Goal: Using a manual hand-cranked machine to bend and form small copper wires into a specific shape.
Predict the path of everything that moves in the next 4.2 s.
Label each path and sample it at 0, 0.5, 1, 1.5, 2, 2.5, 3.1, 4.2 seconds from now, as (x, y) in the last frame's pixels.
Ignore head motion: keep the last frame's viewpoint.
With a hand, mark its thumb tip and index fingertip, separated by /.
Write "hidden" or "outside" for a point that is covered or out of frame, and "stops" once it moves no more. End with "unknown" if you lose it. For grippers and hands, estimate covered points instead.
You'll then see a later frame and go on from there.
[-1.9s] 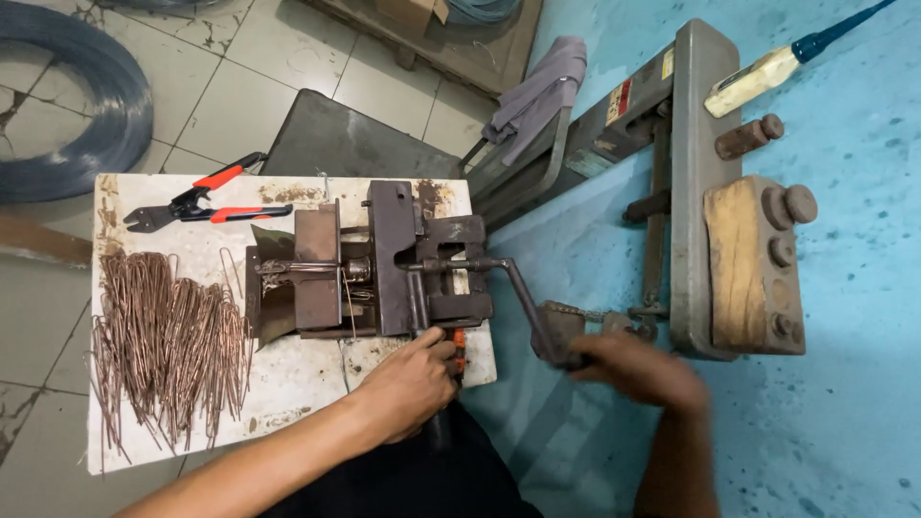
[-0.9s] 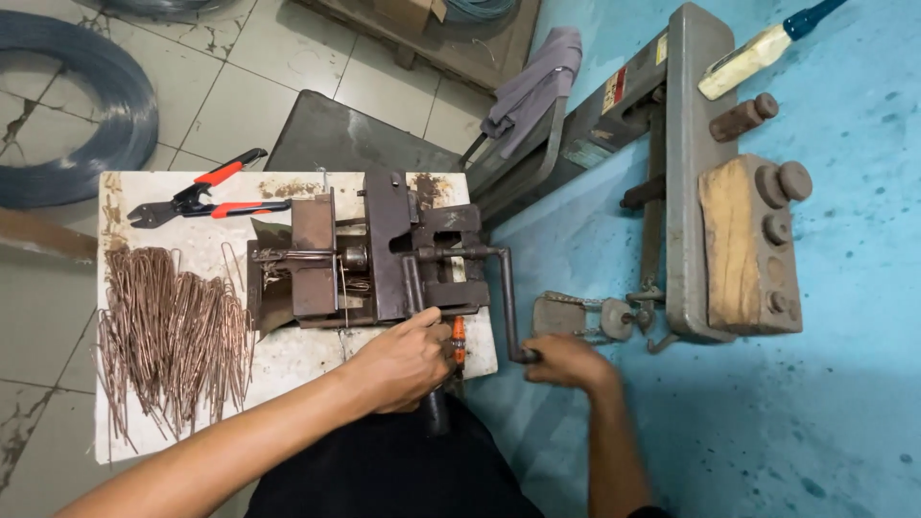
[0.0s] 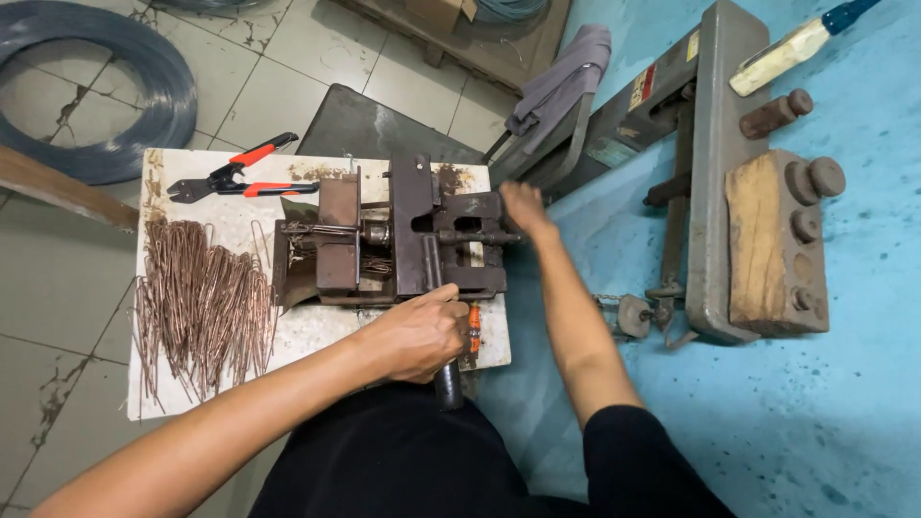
metal hand crank: (511, 233) (546, 277) (521, 191) (516, 269) (559, 219) (508, 231) (522, 277) (529, 252)
hinged metal clamp lever: (432, 263) (435, 267) (429, 266) (432, 267) (434, 270) (428, 271) (436, 267) (422, 45)
left hand: (437, 358)/(441, 351) (435, 370)/(443, 355) (434, 367)/(440, 347) (458, 343)/(442, 352) (448, 349)/(442, 362) (451, 343)/(448, 352) (452, 345)/(448, 355) (387, 169)/(375, 110)
right hand: (506, 199)/(502, 186) (577, 347)/(587, 341) (530, 151)/(532, 133) (500, 331)/(519, 331) (607, 216)/(616, 202) (502, 203)/(502, 195) (510, 337)/(517, 327) (552, 241)/(532, 248)

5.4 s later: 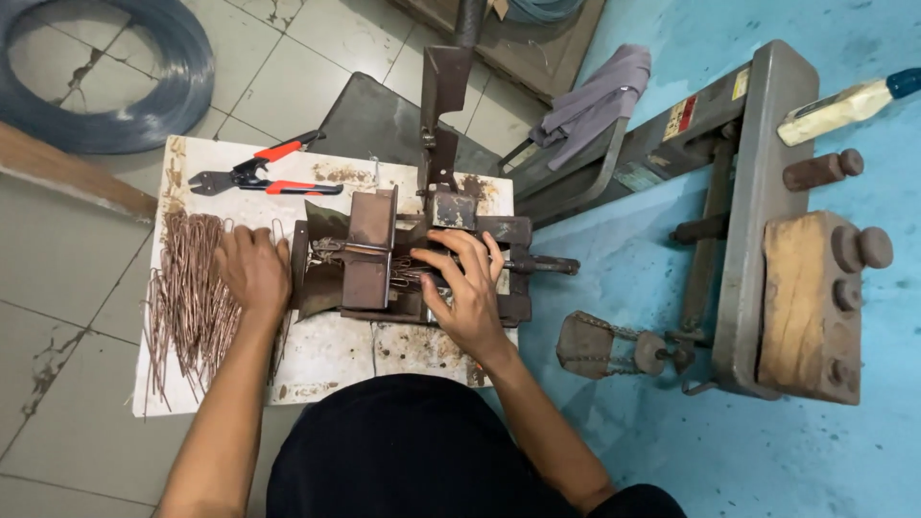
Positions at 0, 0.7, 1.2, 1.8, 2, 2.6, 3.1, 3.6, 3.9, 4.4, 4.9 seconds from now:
U-shaped copper wire: (276, 245) (266, 187) (401, 245) (386, 253) (385, 256) (373, 253) stops
left hand: (283, 243)/(267, 238) (271, 185)/(261, 177) (405, 242)/(383, 248) (359, 262)/(370, 259) (349, 262)/(361, 258) (384, 304)/(400, 265) (397, 304)/(398, 267) (396, 281)/(400, 253) (404, 287)/(401, 259) stops
right hand: (419, 275)/(411, 255) (409, 274)/(407, 249) (416, 253)/(403, 244) (409, 262)/(402, 257) (411, 265)/(406, 256) (424, 271)/(424, 248) (427, 297)/(441, 291) (398, 359)/(400, 340) (479, 303)/(483, 284) (576, 267)/(551, 255) (575, 267)/(549, 257)

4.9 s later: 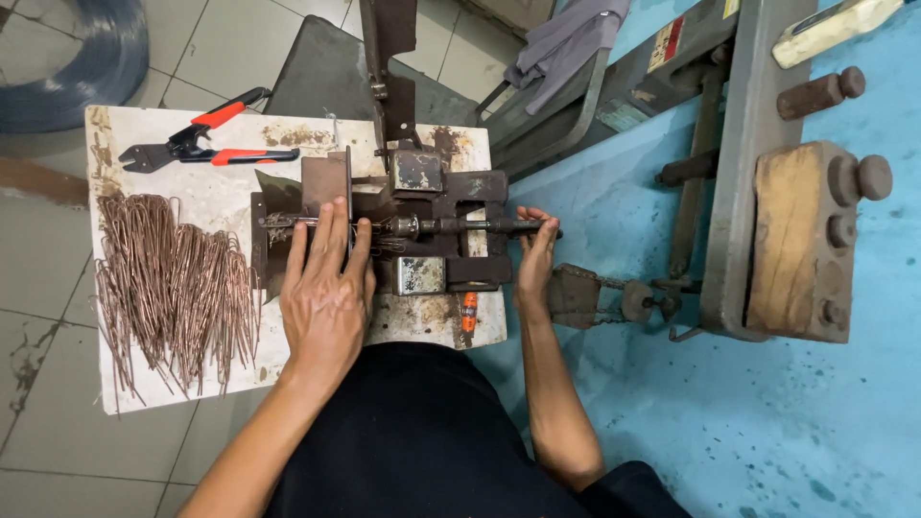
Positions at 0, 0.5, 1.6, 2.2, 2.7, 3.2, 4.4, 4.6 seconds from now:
metal hand crank: (532, 226) (528, 225) (528, 225) (525, 225) (525, 237) (548, 248) (599, 228) (581, 236)
hinged metal clamp lever: (391, 20) (391, 20) (391, 20) (391, 20) (391, 20) (391, 20) outside (469, 116)
left hand: (364, 263)/(365, 228) (361, 262)/(365, 226) (360, 259)/(364, 224) (364, 262)/(364, 221) (345, 261)/(345, 195) (345, 263)/(350, 198) outside (579, 46)/(520, 94)
right hand: (556, 219)/(529, 210) (551, 221)/(524, 216) (544, 215)/(548, 216) (539, 215)/(530, 209) (504, 279)/(525, 235) (555, 271)/(569, 267) (578, 236)/(568, 210) (601, 264)/(579, 218)

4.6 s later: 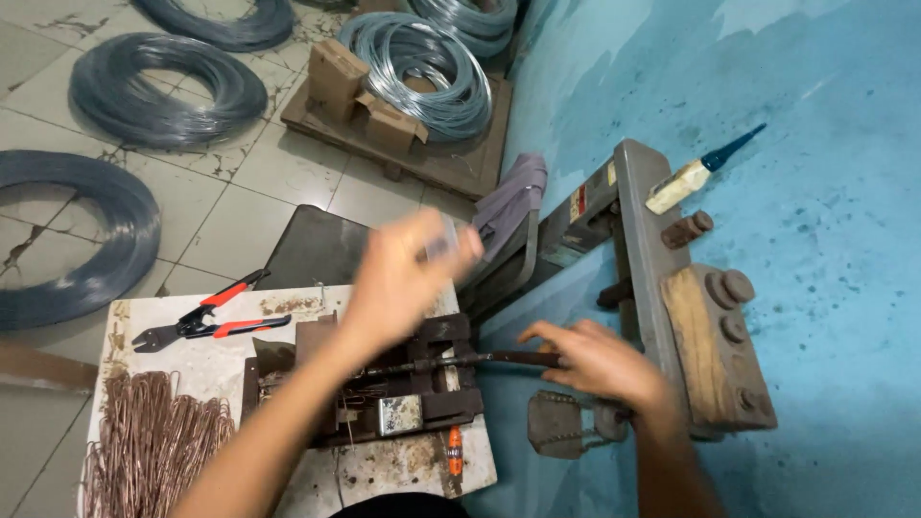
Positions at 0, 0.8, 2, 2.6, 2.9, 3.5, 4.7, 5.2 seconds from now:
metal hand crank: (525, 358) (494, 304) (477, 323) (530, 370) (482, 314) (521, 345) (499, 300) (497, 401)
hinged metal clamp lever: (410, 288) (411, 392) stops
left hand: (477, 239)/(447, 267) (428, 482)/(435, 495) (485, 483)/(439, 485) (484, 505)/(446, 505) (477, 492)/(446, 493) (478, 505)/(447, 489) (484, 490)/(450, 479) (483, 494)/(452, 471)
right hand: (549, 381)/(524, 344) (523, 263)/(515, 247) (474, 305)/(472, 293) (586, 391)/(572, 381) (486, 276)/(487, 276) (584, 348)/(570, 326) (523, 262)/(515, 245) (516, 473)/(517, 474)

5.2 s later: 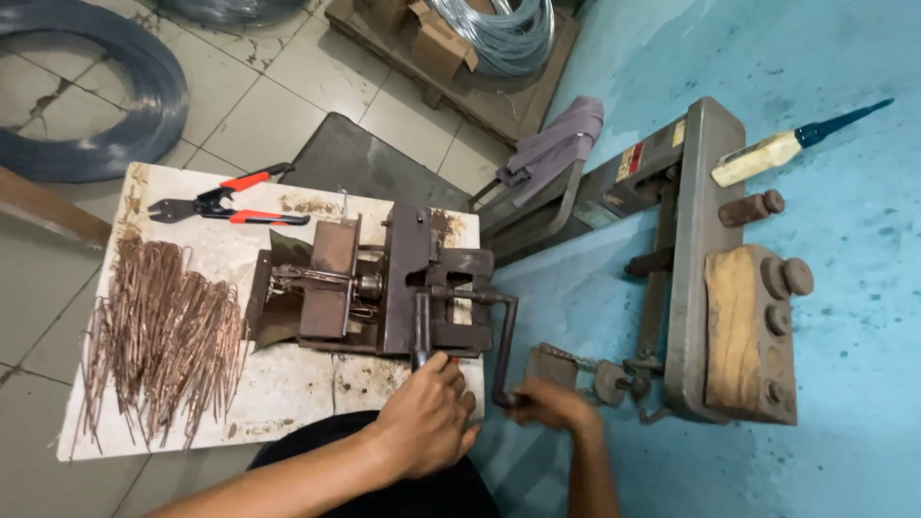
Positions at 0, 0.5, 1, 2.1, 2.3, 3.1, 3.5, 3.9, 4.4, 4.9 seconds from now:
metal hand crank: (505, 348) (551, 273) (501, 303) (519, 300) stops
hinged metal clamp lever: (422, 318) (423, 317) (425, 324) (451, 200) (452, 162) (413, 111) stops
U-shaped copper wire: (325, 278) (325, 278) (325, 278) (325, 278) (328, 278) (339, 282) (344, 283) (335, 284) (325, 281) (325, 281)
left hand: (484, 434)/(454, 406) (488, 436)/(457, 408) (481, 427)/(480, 408) (429, 296)/(462, 220) (413, 269)/(455, 187) (396, 219)/(423, 202) (358, 315)/(345, 256) (332, 309)/(317, 259) (218, 287)/(211, 274) (229, 344)/(227, 318)
right hand: (510, 419)/(512, 420) (605, 264)/(592, 237) (499, 310)/(490, 287) (549, 286)/(520, 294) (552, 283)/(524, 284) (543, 289)/(540, 297) (384, 300)/(383, 282) (381, 296)/(376, 290) (384, 287)/(364, 274) (392, 281)/(375, 269)

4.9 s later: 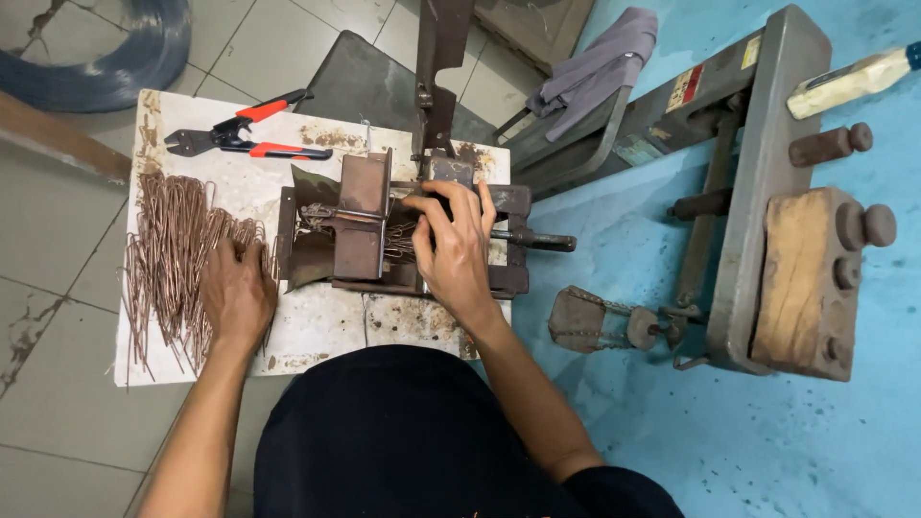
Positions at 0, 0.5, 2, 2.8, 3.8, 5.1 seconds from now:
U-shaped copper wire: hidden hidden hidden hidden (190, 211) (206, 170)
left hand: (259, 279)/(255, 253) (167, 220)/(131, 205) (175, 219)/(154, 203) (188, 224)/(172, 200) (213, 207)/(206, 215) (206, 179)/(201, 174)
right hand: (424, 219)/(406, 205) (424, 218)/(407, 207) (357, 262)/(338, 227) (323, 268)/(300, 219) (322, 279)/(297, 216) (324, 278)/(300, 211)

